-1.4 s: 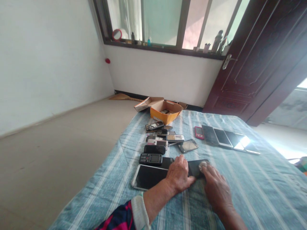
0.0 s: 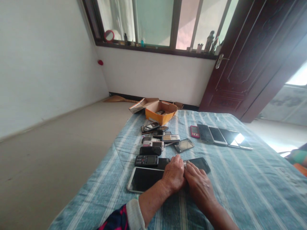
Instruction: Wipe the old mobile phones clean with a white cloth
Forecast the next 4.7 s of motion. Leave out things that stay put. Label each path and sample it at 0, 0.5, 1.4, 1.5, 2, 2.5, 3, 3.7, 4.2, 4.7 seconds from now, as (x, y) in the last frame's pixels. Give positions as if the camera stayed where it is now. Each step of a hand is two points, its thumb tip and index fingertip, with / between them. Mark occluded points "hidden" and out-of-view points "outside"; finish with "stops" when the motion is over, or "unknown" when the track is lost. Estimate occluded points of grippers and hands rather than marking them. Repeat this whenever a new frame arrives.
white cloth: (186, 164) (185, 162) (185, 162) (184, 160) (184, 160) (185, 160) (197, 162) (200, 169) (202, 167) (196, 159)
left hand: (183, 171)/(184, 167) (183, 172)/(183, 167) (185, 174)/(184, 167) (184, 175)/(184, 167) (184, 175)/(184, 166) (187, 177)/(184, 166) (190, 180)/(184, 164) stops
right hand: (189, 175)/(181, 170) (187, 172)/(180, 170) (187, 172)/(181, 172) (186, 169)/(180, 170) (185, 169)/(180, 169) (187, 168)/(181, 169) (205, 169)/(194, 164) (206, 178)/(198, 170) (208, 176)/(199, 167) (201, 165)/(194, 162)

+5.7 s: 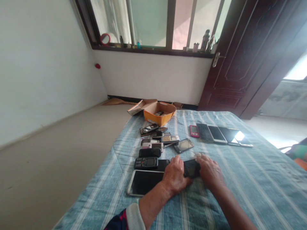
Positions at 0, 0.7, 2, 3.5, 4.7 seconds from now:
black smartphone: (191, 168) (193, 167) (195, 166) (198, 165) (198, 165)
white cloth: (198, 157) (204, 170) (193, 173) (195, 173) (198, 178)
left hand: (191, 181)/(184, 166) (191, 180)/(184, 166) (189, 176)/(184, 166) (198, 180)/(199, 167) (197, 174)/(196, 167)
right hand: (205, 166)/(196, 159) (211, 181)/(201, 171) (200, 181)/(190, 178) (202, 175)/(192, 174) (200, 173)/(193, 167)

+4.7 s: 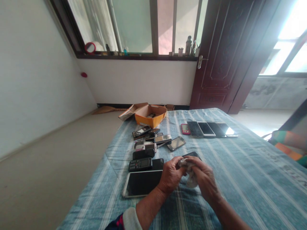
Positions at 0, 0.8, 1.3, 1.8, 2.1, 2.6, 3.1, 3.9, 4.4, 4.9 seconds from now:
white cloth: (189, 171) (191, 168) (191, 170) (199, 161) (194, 157) (182, 162) (188, 160) (192, 154) (194, 150) (181, 156)
left hand: (188, 167)/(188, 162) (188, 168)/(188, 160) (184, 162)/(187, 160) (182, 164)/(183, 157) (180, 166)/(177, 152) (180, 171)/(178, 155) (180, 174)/(180, 157) (177, 171)/(176, 150) (181, 173)/(178, 155) (179, 172)/(178, 153)
right hand: (191, 166)/(184, 162) (187, 164)/(185, 161) (188, 167)/(184, 160) (197, 161)/(192, 155) (198, 164)/(190, 160) (187, 171)/(178, 165) (192, 169)/(184, 164) (178, 163)/(173, 161) (199, 157)/(191, 154) (183, 162)/(180, 161)

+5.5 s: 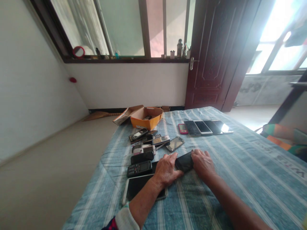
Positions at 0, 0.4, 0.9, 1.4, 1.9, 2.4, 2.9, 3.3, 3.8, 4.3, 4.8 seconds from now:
white cloth: (193, 152) (179, 159) (197, 157) (186, 164) (197, 159) (198, 158) (189, 161) (179, 162) (178, 161) (178, 158) (191, 151)
right hand: (196, 156)/(191, 155) (182, 167)/(178, 164) (201, 164)/(195, 161) (190, 174)/(183, 170) (201, 167)/(194, 162) (203, 166)/(196, 161) (194, 171)/(186, 166) (181, 172)/(176, 170) (179, 169)/(175, 167) (179, 168)/(175, 165) (196, 156)/(190, 155)

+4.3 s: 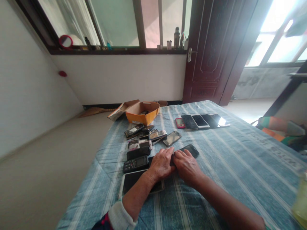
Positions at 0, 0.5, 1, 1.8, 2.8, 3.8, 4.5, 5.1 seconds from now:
white cloth: (174, 153) (188, 145) (194, 148) hidden hidden (187, 152) (181, 155) hidden
left hand: (175, 167)/(174, 149) (179, 167)/(176, 150) (179, 168)/(177, 155) (177, 166)/(176, 154) (174, 169)/(176, 152) (180, 166)/(175, 156) stops
right hand: (175, 163)/(171, 160) (192, 150)/(187, 150) (197, 153)/(193, 152) (183, 169)/(181, 172) (180, 171)/(178, 172) (188, 158)/(186, 160) (183, 168)/(179, 165) (177, 156)/(174, 156)

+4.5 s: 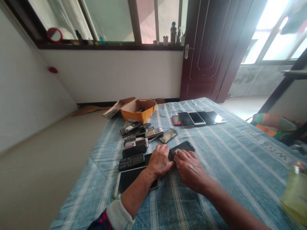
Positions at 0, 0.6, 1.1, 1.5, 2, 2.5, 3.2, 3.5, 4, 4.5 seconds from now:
white cloth: (177, 152) hidden hidden hidden hidden hidden hidden hidden hidden (182, 136)
right hand: (179, 165)/(175, 162) (173, 154)/(170, 153) (173, 151)/(172, 153) (172, 148)/(171, 151) (181, 143)/(180, 145) (172, 148)/(171, 150) (186, 139)/(183, 141) (182, 140)/(179, 143) (171, 147)/(170, 150) (186, 138)/(181, 140)

